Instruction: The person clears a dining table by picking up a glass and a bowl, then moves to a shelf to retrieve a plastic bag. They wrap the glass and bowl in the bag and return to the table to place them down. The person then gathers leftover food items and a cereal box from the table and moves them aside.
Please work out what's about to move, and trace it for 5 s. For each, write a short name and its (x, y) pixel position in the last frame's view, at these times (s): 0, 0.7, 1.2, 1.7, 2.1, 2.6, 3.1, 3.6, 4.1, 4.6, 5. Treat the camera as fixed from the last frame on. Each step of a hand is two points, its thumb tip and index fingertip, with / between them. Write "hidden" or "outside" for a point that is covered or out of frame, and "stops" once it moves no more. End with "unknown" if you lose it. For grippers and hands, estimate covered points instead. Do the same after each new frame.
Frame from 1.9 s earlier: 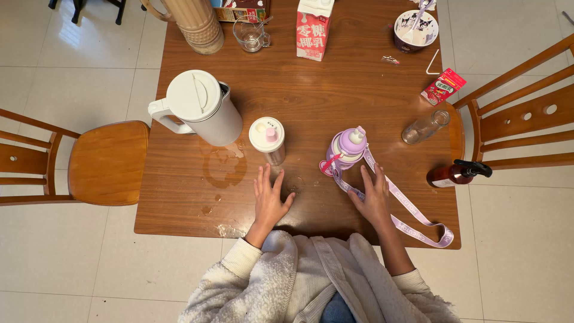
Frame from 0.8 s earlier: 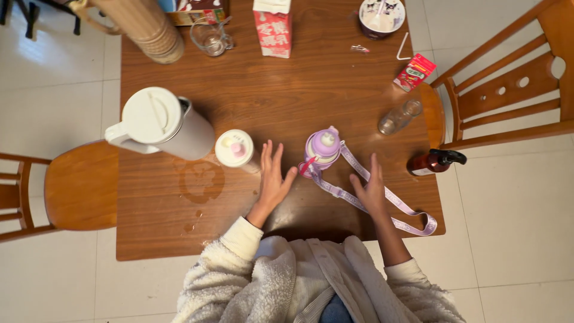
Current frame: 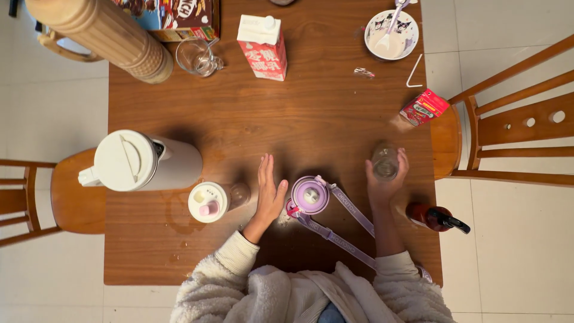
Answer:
small clear glass bottle: (385, 161) (307, 254) (168, 266) (95, 276) (49, 315) outside outside (33, 155) (108, 102) (138, 93) (145, 95)
wide clear glass mug with spoon: (196, 57) (196, 57) (196, 57) (196, 57) (196, 57) (196, 57) (196, 57) (196, 57) (196, 57) (196, 57) (207, 70)
left hand: (286, 180)/(270, 156) (285, 252)/(251, 225) (193, 269)/(163, 247) (127, 265)/(90, 259) (81, 301)/(49, 301) outside (5, 216)/outside (58, 169)/(45, 141) (116, 120)/(121, 92) (149, 111)/(151, 82) (152, 112)/(157, 86)
right hand: (368, 162)/(400, 152) (294, 262)/(321, 230) (174, 279)/(174, 237) (159, 249)/(162, 219) (115, 245)/(108, 222) (61, 230)/(62, 213) (68, 198)/(74, 183) (106, 188)/(120, 175) (158, 120)/(173, 117) (196, 92)/(206, 85) (209, 91)/(211, 93)

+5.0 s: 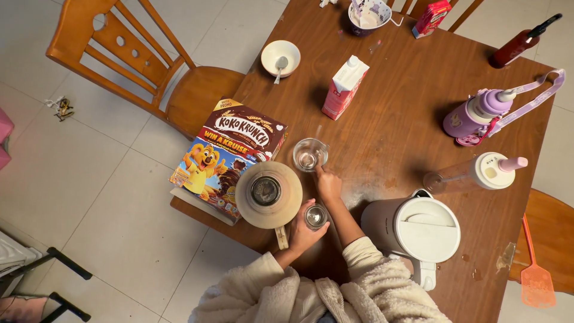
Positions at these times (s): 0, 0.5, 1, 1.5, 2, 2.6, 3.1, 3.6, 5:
small clear glass bottle: (315, 216) (316, 226) (313, 224) (313, 222) (314, 223) (315, 257) outside outside outside
wide clear glass mug with spoon: (310, 155) (319, 180) (318, 180) (318, 180) (316, 180) (323, 212) (422, 291) outside outside
left hand: (327, 224)/(309, 202) (328, 234)/(312, 210) (325, 232)/(309, 210) (325, 230)/(309, 207) (326, 230)/(310, 207) (327, 263)/(313, 237) outside outside outside
right hand: (315, 172)/(317, 171) (317, 199)/(321, 198) (329, 171)/(337, 168) (325, 164)/(329, 166) (326, 185)/(331, 190) (337, 215)/(340, 221) (441, 288)/(437, 288) outside outside

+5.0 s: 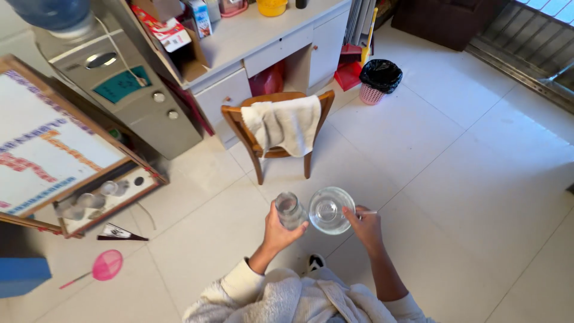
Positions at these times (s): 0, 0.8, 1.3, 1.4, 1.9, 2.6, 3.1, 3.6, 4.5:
small clear glass bottle: (289, 210) (348, 65) (315, 38) (314, 31) (269, 26) (228, 30) (225, 33) (225, 5) (225, 5)
wide clear glass mug with spoon: (331, 211) (379, 65) (338, 20) (334, 13) (288, 16) (245, 25) (243, 29) (241, 11) (241, 11)
left hand: (306, 223)/(289, 199) (359, 75)/(345, 60) (325, 38)/(309, 38) (322, 31)/(306, 30) (278, 27)/(265, 26) (237, 33)/(221, 31) (233, 35)/(216, 35) (251, 3)/(232, 2) outside
right hand: (345, 209)/(349, 218) (387, 74)/(391, 85) (342, 25)/(347, 32) (338, 18)/(340, 25) (291, 21)/(299, 27) (252, 32)/(262, 36) (250, 36)/(257, 42) (263, 4)/outside outside

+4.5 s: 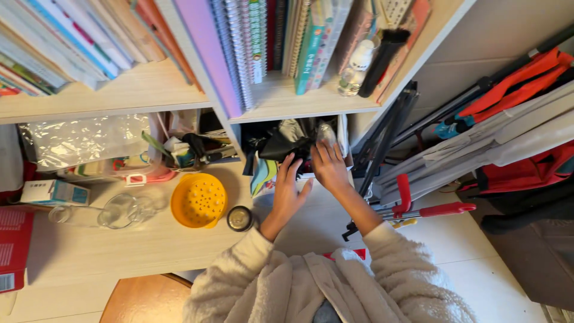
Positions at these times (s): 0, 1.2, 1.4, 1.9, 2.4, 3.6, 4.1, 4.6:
thin white plastic cover: hidden hidden hidden hidden hidden (337, 150) (339, 153) (362, 155)
left hand: (311, 179)/(300, 160) (341, 171)/(338, 157) (337, 169)/(337, 163) (345, 167)/(337, 151) (329, 152)/(328, 149) (325, 139)/(320, 142) (337, 179)/(334, 177) (333, 175)/(328, 158)
right hand: (314, 161)/(314, 148) (357, 149)/(353, 139) (351, 157)/(348, 141) (353, 157)/(352, 142) (347, 153)/(346, 143) (342, 154)/(345, 146) (342, 155)/(347, 151) (359, 157)/(365, 155)

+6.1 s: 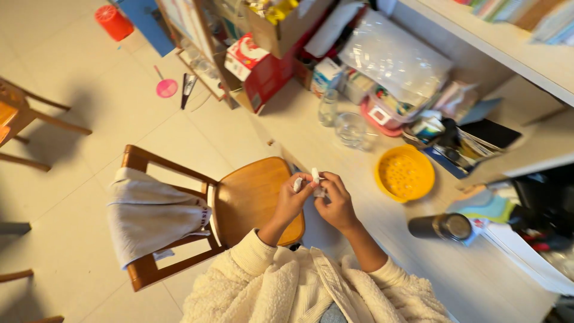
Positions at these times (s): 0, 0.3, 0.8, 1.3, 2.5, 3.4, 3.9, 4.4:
wide clear glass mug with spoon: (352, 130) (352, 130) (352, 130) (352, 130) (352, 130) (352, 130) (348, 142) (349, 148)
thin white plastic cover: (317, 180) (309, 179) (339, 166) (353, 182) (350, 150) (347, 156) (346, 162) (346, 163)
rolled white plastic cover: (298, 184) (291, 183) (307, 166) (320, 161) (323, 145) (324, 142) (325, 147) (324, 148)
left hand: (315, 183)/(314, 182) (305, 181)/(305, 182) (318, 165)/(319, 168) (329, 159)/(333, 160) (330, 143)/(331, 147) (330, 139)/(333, 142) (329, 146)/(330, 147) (330, 146)/(329, 150)
right hand: (320, 194)/(319, 184) (311, 183)/(306, 181) (362, 162)/(361, 163) (368, 176)/(358, 175) (366, 139)/(362, 139) (366, 148)/(365, 147) (357, 151)/(358, 151) (359, 148)/(358, 152)

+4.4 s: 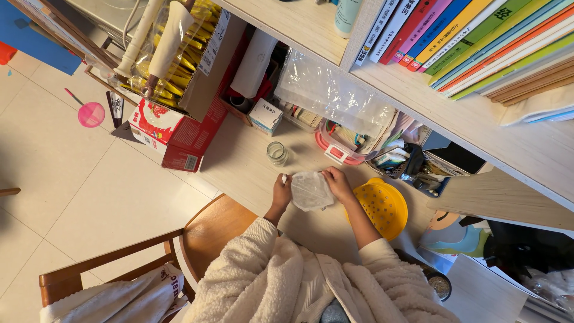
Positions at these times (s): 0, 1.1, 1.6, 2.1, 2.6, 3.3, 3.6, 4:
thin white plastic cover: (311, 191) (311, 188) (314, 186) (311, 182) (317, 184) (319, 186) (319, 185) (324, 188)
rolled white plastic cover: (284, 179) (286, 185) (303, 192) (323, 194) (322, 193) (318, 197) stops
left hand: (290, 176)/(290, 179) (289, 184)/(290, 181) (301, 194)/(305, 185) (317, 194)/(321, 188) (319, 195)/(322, 187) (315, 195)/(321, 188) stops
right hand: (322, 171)/(321, 175) (328, 172)/(324, 171) (333, 190)/(335, 181) (327, 189)/(326, 188) (334, 187)/(333, 186) (334, 186)/(335, 184) (338, 183)/(337, 184) (334, 186)/(334, 185)

